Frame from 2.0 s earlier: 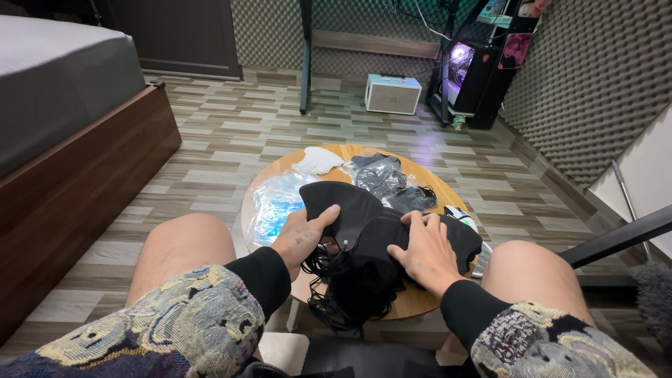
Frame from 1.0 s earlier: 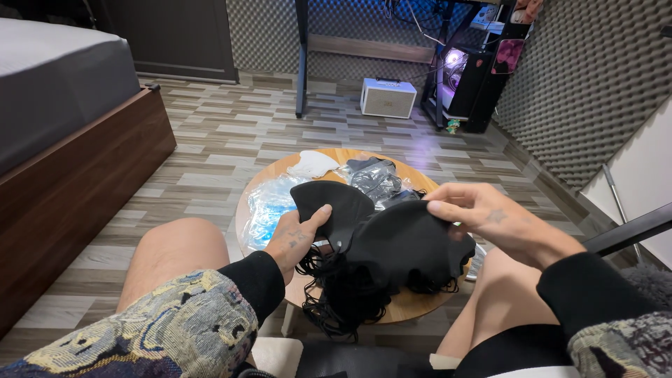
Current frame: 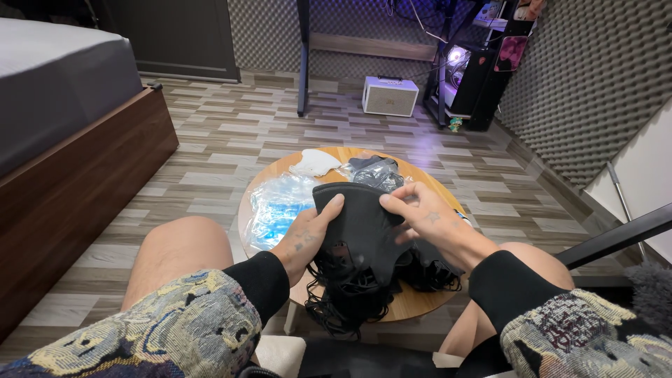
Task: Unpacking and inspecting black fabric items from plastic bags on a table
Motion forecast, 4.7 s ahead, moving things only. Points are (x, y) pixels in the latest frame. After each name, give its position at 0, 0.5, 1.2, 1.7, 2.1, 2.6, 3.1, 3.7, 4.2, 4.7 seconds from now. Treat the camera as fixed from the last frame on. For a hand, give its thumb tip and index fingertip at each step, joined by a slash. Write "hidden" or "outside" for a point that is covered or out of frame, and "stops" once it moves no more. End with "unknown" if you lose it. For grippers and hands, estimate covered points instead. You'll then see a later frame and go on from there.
stack of black face masks: (346, 231) (356, 231) (355, 228) (336, 216) (337, 217) (339, 216) (338, 212) (347, 240) (357, 236) (358, 238)
black face mask: hidden (448, 238) (448, 238) (448, 238) (448, 238) (417, 247) (418, 247) (370, 228) (369, 231) hidden
left hand: (352, 187)/(360, 222) (334, 180)/(339, 178) (335, 169)/(338, 187) (339, 209)/(333, 221) (341, 212)/(336, 224) (343, 211)/(338, 223) (346, 205)/(340, 218) (364, 223)/(360, 231) (364, 204)/(366, 222) (339, 188)/(346, 188)
right hand: (378, 198)/(393, 197) (382, 210)/(380, 221) (381, 207)/(374, 216) (385, 216)/(388, 216) (380, 251)/(396, 223) (395, 228)/(399, 219) (437, 217)/(431, 214) (382, 210)/(392, 208) (378, 200)/(381, 195) (382, 211)/(372, 216)

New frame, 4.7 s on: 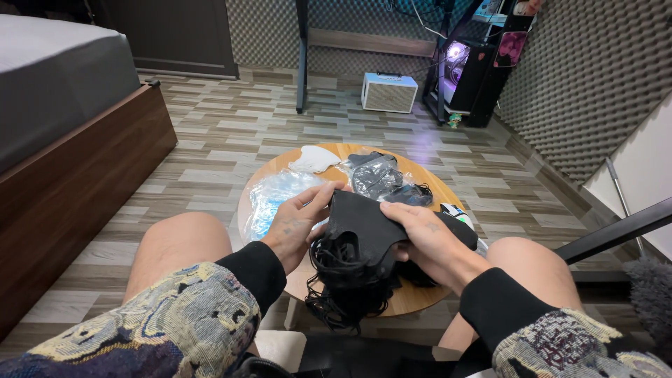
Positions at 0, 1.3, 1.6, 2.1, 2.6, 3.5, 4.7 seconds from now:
stack of black face masks: (357, 233) (341, 215) (349, 216) (349, 218) (343, 213) (353, 232) (358, 232)
black face mask: (454, 231) (454, 231) (454, 231) (454, 231) (418, 261) (366, 221) hidden
left hand: (338, 183)/(344, 183) (343, 210)/(340, 220) (348, 212)/(345, 222) (350, 213)/(347, 223) (346, 209)/(343, 218) (341, 160)/(376, 206) (332, 181)/(342, 184)
right hand: (380, 206)/(371, 212) (390, 216)/(388, 213) (381, 248)/(392, 226) (395, 235)/(406, 226) (427, 226)/(419, 232) (385, 201)/(390, 198) (374, 200)/(378, 219)

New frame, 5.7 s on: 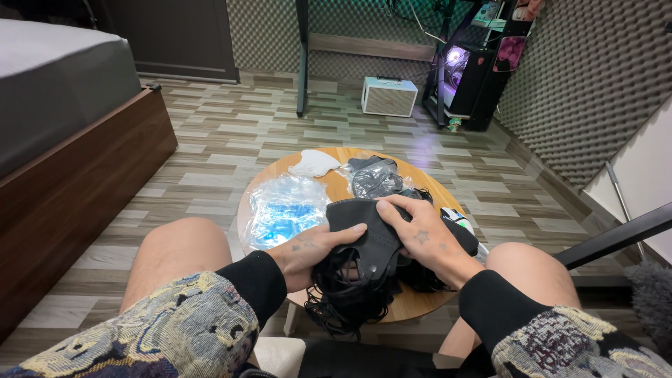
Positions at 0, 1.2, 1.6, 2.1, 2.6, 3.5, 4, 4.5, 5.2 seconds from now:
stack of black face masks: (360, 239) (351, 231) (334, 219) (347, 240) (358, 232) (357, 235) (363, 232) (369, 208) (437, 204)
black face mask: (457, 239) (437, 243) (421, 242) (362, 227) (364, 226) hidden hidden hidden hidden
left hand: (371, 222)/(367, 235) (352, 218)/(347, 230) (339, 207)/(332, 220) (360, 221)/(357, 228) (370, 209)/(365, 232) (334, 186)/(340, 185) (373, 217)/(371, 232) (374, 198)/(369, 208) (273, 217)/(257, 216)
right hand: (377, 204)/(366, 205) (396, 227)/(401, 216) (439, 213)/(437, 212) (383, 208)/(390, 204) (381, 205)/(385, 198) (372, 210)/(374, 229) (375, 202)/(372, 206) (364, 192)/(368, 205) (438, 195)/(437, 205)

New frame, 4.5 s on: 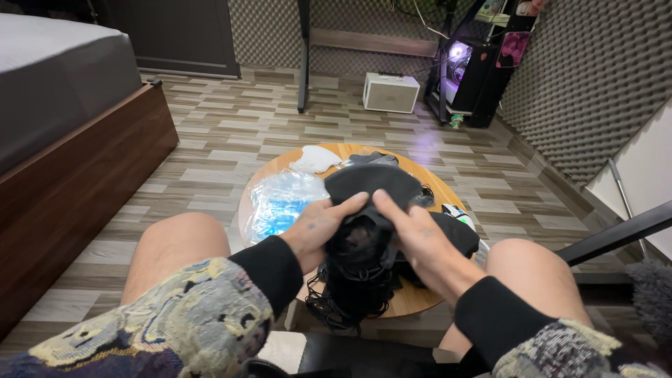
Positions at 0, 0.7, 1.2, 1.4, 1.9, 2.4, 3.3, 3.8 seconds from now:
stack of black face masks: (370, 205) (438, 201) (432, 207) (431, 207) (430, 199) (396, 191) (363, 223) (409, 188)
clear plastic bag with blue print: (282, 206) (282, 206) (282, 206) (296, 204) (307, 158) (335, 138) (319, 172) (321, 206)
left hand: (375, 194)/(370, 205) (273, 213)/(258, 212) (264, 228)/(242, 234) (263, 215)/(250, 221) (283, 157)/(279, 151) (327, 168)/(319, 137) (315, 152)/(314, 156) (329, 167)/(324, 163)
right hand: (365, 188)/(369, 202) (439, 191)/(438, 202) (433, 197)/(433, 210) (432, 197)/(432, 211) (435, 189)/(426, 203) (406, 176)/(395, 190) (360, 215)/(361, 212) (413, 190)/(405, 180)

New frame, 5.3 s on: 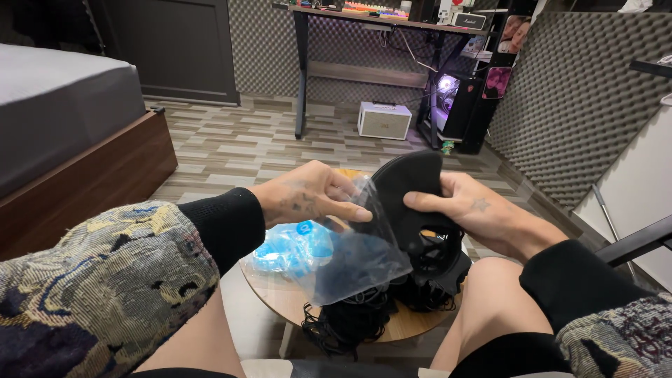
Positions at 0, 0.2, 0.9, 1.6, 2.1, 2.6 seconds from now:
stack of black face masks: (412, 205) (397, 224) (367, 241) (397, 208) (383, 216) (388, 210)
clear plastic bag with blue print: (336, 244) (330, 246) (330, 243) (380, 200) (363, 215) (369, 210)
left hand: (366, 219)/(359, 207) (365, 214)/(361, 205) (377, 217)/(379, 204) (369, 188)/(350, 173) (389, 212)/(378, 208) (382, 198)/(376, 199)
right hand: (400, 202)/(393, 193) (378, 218)/(374, 215) (373, 240)/(374, 240) (405, 207)/(398, 208) (367, 207)/(367, 214) (384, 193)/(380, 199)

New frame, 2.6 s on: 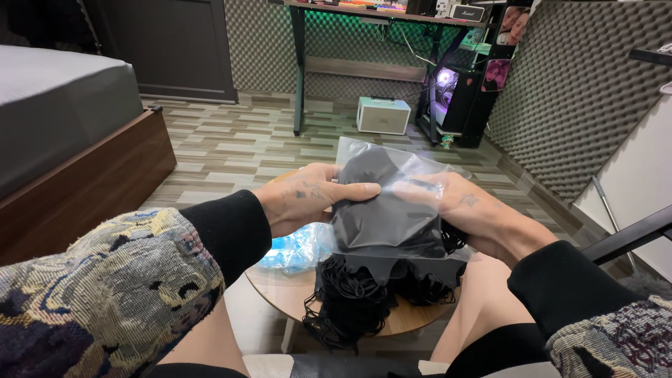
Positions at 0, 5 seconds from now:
left hand: (380, 193)/(374, 195) (294, 176)/(298, 181)
right hand: (382, 188)/(379, 194) (523, 169)/(510, 168)

